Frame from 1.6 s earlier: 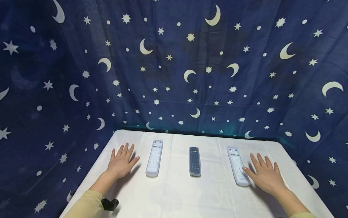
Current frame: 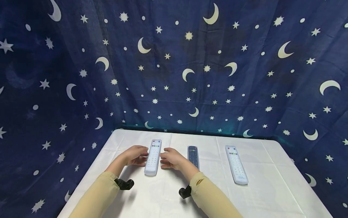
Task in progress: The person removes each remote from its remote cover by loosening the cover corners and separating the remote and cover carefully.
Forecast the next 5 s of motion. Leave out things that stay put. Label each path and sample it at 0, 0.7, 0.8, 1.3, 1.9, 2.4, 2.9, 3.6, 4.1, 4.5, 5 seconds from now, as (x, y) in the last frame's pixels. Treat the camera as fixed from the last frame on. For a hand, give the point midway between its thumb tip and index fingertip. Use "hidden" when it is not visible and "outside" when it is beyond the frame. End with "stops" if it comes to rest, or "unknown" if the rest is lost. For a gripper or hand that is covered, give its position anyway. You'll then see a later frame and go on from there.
white remote control: (153, 157) (158, 157) (160, 157) (169, 161) (169, 158) (169, 155) (169, 156) (169, 156) (169, 158) (168, 162) (168, 168)
translucent silicone remote cover: (153, 158) (158, 158) (160, 158) (169, 162) (169, 159) (170, 156) (169, 156) (169, 157) (169, 159) (168, 162) (168, 168)
left hand: (148, 151) (155, 155) (157, 154) (165, 157) (166, 157) (165, 154) (165, 155) (165, 154) (161, 157) (164, 159) (164, 165)
right hand: (162, 153) (164, 155) (166, 154) (175, 156) (175, 156) (174, 152) (174, 155) (174, 155) (173, 158) (172, 162) (178, 165)

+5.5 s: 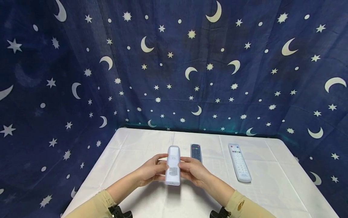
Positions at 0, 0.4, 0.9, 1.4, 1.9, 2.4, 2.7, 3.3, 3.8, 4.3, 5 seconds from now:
white remote control: (173, 165) (174, 162) (175, 159) (175, 156) stops
translucent silicone remote cover: (173, 166) (174, 163) (175, 160) (175, 157) stops
left hand: (169, 162) (169, 159) (171, 157) (171, 155) (170, 156) (171, 152) (170, 142) stops
right hand: (179, 163) (180, 159) (181, 156) (181, 154) (180, 154) (181, 155) (180, 155) (181, 143) (179, 139) stops

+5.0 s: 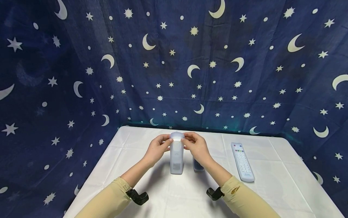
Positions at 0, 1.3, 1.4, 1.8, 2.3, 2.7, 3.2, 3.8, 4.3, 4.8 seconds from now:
left hand: (173, 139) (172, 140) (172, 140) (171, 144) (171, 146) (171, 146) (172, 147) (171, 150) (171, 151) (174, 153)
right hand: (183, 137) (184, 139) (184, 140) (183, 145) (185, 146) (185, 145) (184, 147) (185, 151) (185, 153) (185, 150)

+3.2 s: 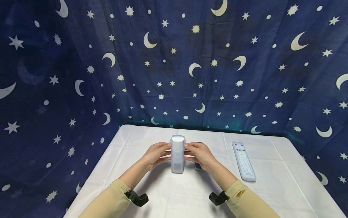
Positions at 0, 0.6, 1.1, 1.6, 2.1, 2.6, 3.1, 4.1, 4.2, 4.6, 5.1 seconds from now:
left hand: (173, 146) (172, 149) (172, 150) (175, 152) (175, 152) (175, 152) (176, 151) (173, 146) (172, 147) (172, 153) (176, 150)
right hand: (185, 146) (186, 150) (186, 152) (186, 149) (189, 138) (180, 137) (180, 137) (180, 138) (181, 138) (181, 137) (183, 136)

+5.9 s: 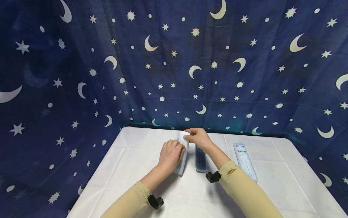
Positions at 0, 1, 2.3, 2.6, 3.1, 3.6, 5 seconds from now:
translucent silicone remote cover: (183, 161) (180, 160) (183, 163) (182, 163) (185, 165) (181, 168) (180, 169)
left hand: (185, 150) (176, 153) (177, 154) (177, 152) (177, 158) (185, 155) (181, 157)

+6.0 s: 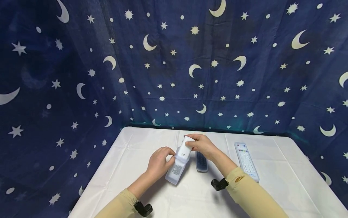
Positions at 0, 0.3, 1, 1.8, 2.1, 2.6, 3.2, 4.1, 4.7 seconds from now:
white remote control: (181, 160) (179, 159) (185, 158) (183, 157) (184, 156) (184, 156) (182, 158) (183, 155) (185, 152)
left hand: (175, 157) (173, 157) (177, 161) (182, 158) (185, 157) (183, 156) (183, 160) (178, 162) (178, 165)
right hand: (186, 140) (186, 140) (187, 139) (188, 138) (187, 139) (188, 139) (187, 139) (189, 136) (191, 134)

